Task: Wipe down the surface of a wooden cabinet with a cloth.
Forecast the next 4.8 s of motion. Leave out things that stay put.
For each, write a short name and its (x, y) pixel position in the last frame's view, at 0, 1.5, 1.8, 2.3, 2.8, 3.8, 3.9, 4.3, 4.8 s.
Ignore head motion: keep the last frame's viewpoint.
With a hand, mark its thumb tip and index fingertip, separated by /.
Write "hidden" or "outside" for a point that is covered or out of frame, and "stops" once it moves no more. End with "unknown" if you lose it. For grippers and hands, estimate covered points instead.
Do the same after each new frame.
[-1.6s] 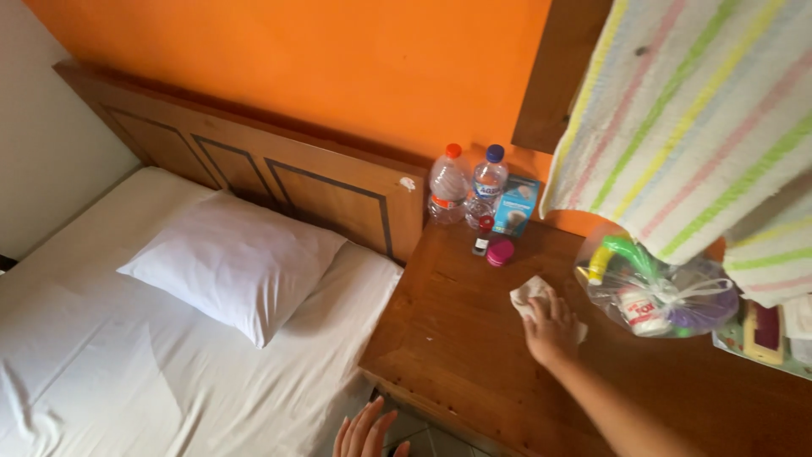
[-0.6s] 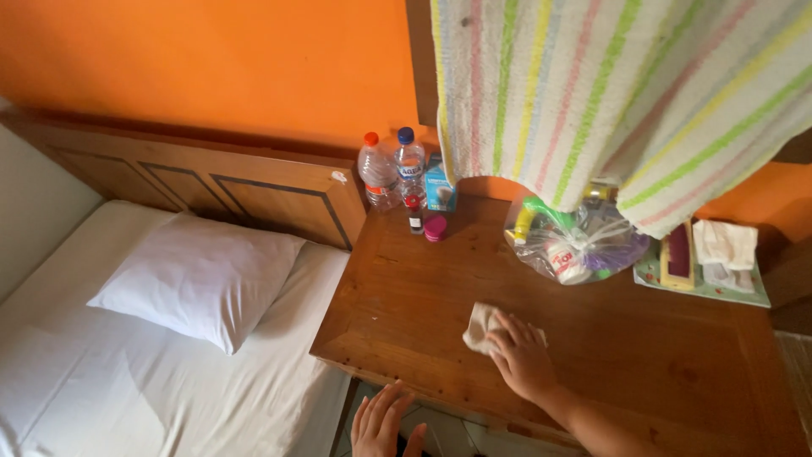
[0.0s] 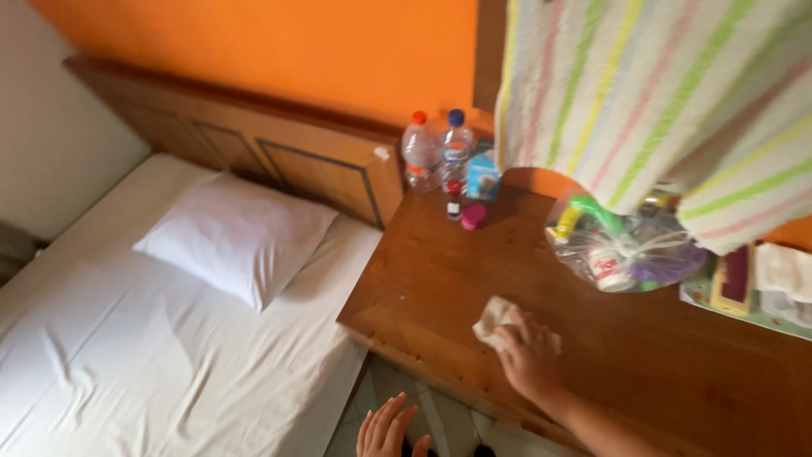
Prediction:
white cleaning cloth: (504, 325) (679, 446) (745, 392) outside (772, 386) (753, 407) (742, 420) (712, 340) outside
left hand: (424, 430)/(409, 409) outside outside outside/(545, 451) outside/(540, 424) (606, 447)/(592, 416) (607, 442)/(591, 414) (605, 449)/(588, 419) (645, 451)/(631, 417)
right hand: (497, 344)/(500, 326) outside (738, 413)/(748, 393) outside (776, 385)/(769, 374) (758, 440)/(761, 414) (751, 451)/(750, 426) (710, 367)/(715, 350) outside

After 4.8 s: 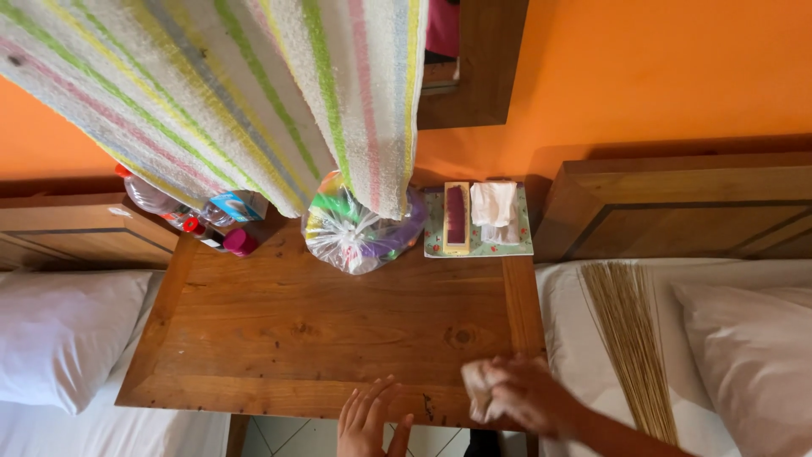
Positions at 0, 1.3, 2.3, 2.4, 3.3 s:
white cleaning cloth: (483, 387) (403, 314) (376, 371) (405, 364) (549, 388)
right hand: (487, 395)/(484, 392) (405, 327)/(400, 309) (373, 389)/(372, 368) (403, 387)/(399, 366) (540, 413)/(553, 390)

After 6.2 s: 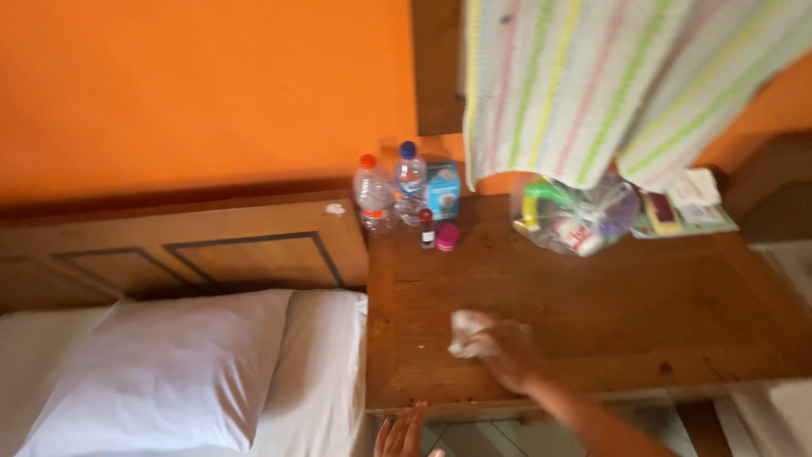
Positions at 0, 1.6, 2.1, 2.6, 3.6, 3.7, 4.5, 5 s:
white cleaning cloth: (475, 334) (668, 331) (704, 295) (684, 336) (802, 337) outside (705, 342) (806, 345)
left hand: outside/(420, 426) (551, 374)/(529, 340) unknown
right hand: (471, 348)/(469, 349) (674, 355)/(662, 337) (702, 308)/(711, 292) (683, 352)/(683, 338) (756, 338)/(772, 334) (773, 343)/(799, 343) (684, 348)/(711, 351) (792, 340)/outside

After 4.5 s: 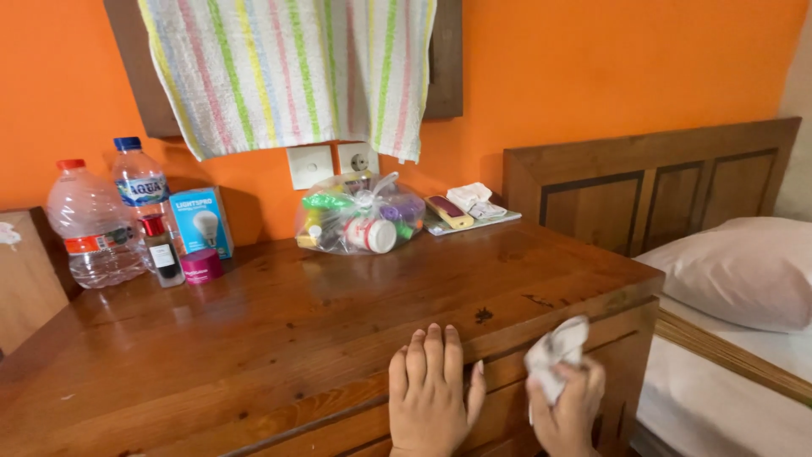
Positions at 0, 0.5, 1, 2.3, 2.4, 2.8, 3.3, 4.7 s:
white cleaning cloth: (556, 355) (635, 308) (605, 317) (197, 446) (297, 413) (497, 308) (281, 383) outside
left hand: (476, 363)/(446, 328) (478, 366)/(446, 331) (467, 391)/(444, 336) outside outside outside outside outside
right hand: (543, 377)/(567, 365) (619, 306)/(640, 302) (586, 339)/(605, 321) outside/(179, 450) (303, 447)/(279, 408) (498, 328)/(500, 296) (264, 428)/(263, 381) outside

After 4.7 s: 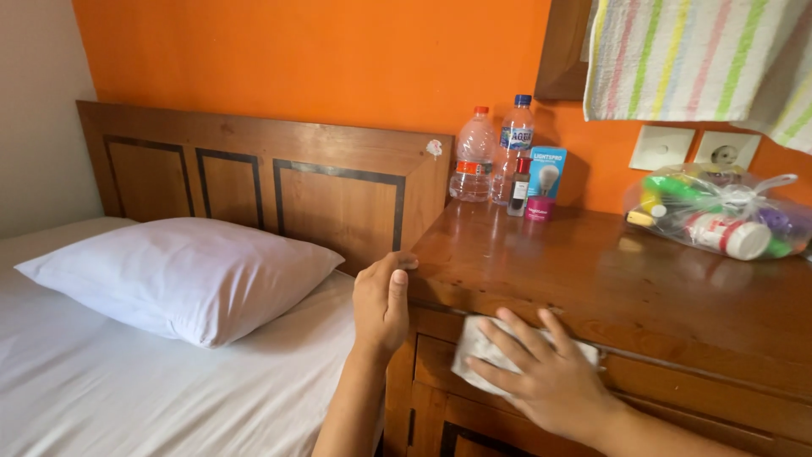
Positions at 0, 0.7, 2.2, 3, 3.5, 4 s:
white cleaning cloth: (497, 354) (515, 385) outside outside outside outside
left hand: (403, 269)/(412, 259) (408, 282)/(407, 267) (714, 389)/(671, 339) (684, 372)/(643, 332) unknown
right hand: (500, 391)/(470, 357) (537, 418)/(501, 393) outside outside outside outside

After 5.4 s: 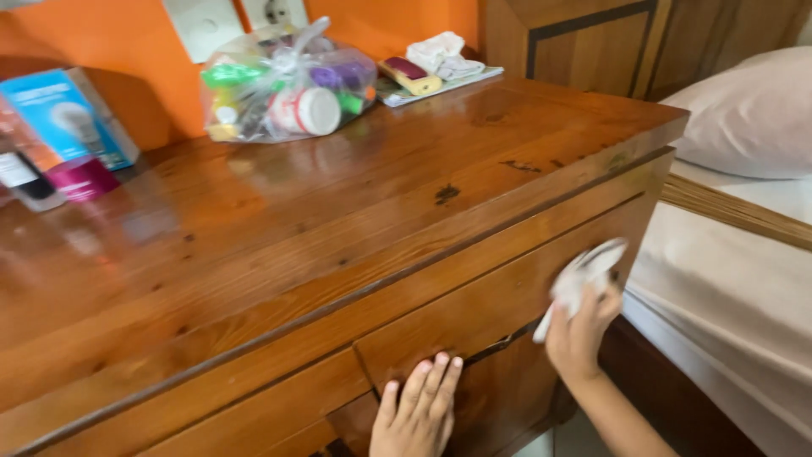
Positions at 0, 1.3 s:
white cleaning cloth: (582, 281) (401, 426)
left hand: (448, 397)/(453, 359) outside
right hand: (557, 304)/(576, 280) (428, 422)/(390, 434)

